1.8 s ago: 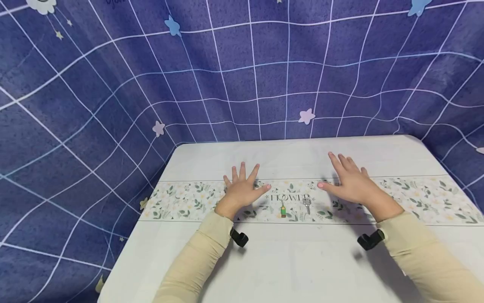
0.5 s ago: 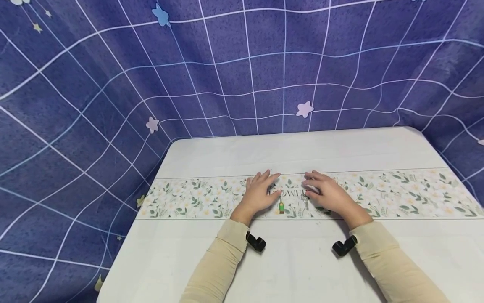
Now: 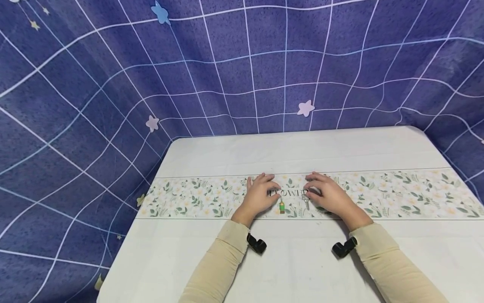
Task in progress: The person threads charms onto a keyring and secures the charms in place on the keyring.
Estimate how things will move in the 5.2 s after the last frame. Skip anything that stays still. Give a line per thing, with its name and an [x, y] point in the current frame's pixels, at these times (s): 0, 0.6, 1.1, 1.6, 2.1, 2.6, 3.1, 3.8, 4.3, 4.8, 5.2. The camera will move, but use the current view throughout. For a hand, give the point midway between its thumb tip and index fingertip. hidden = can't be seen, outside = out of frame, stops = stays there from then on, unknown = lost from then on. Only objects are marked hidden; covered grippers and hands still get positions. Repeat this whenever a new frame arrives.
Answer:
green bottle-shaped charm: [282, 207] [282, 207] [282, 206] [282, 205] [286, 194] [285, 191] [288, 193] [290, 195] stops
silver keyring with key: [306, 199] [307, 199] [305, 194] [300, 192] [298, 189] stops
left hand: [275, 192] [275, 192] [276, 188] [278, 186] [279, 184] [281, 186] [283, 185] [287, 186] stops
right hand: [301, 191] [299, 190] [298, 187] [294, 187] [294, 184] [295, 182] [295, 183] [293, 186] stops

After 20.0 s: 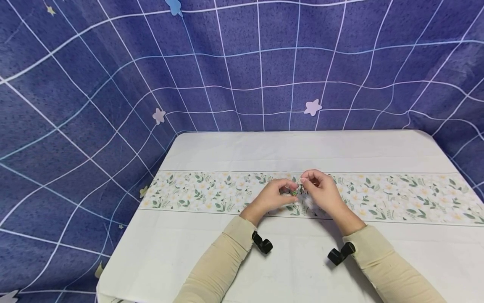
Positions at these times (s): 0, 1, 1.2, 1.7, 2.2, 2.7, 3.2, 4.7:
green bottle-shaped charm: [293, 194] [289, 171] [290, 168] [294, 166] [296, 167] [294, 167] [283, 169] [279, 194]
silver keyring with key: [302, 187] [304, 178] [301, 177] [298, 179] [296, 181] [295, 184] [299, 183] [305, 198]
left hand: [293, 194] [286, 172] [287, 169] [290, 167] [292, 168] [291, 168] [279, 170] [275, 194]
right hand: [297, 179] [302, 176] [299, 177] [295, 179] [291, 185] [291, 188] [299, 187] [309, 198]

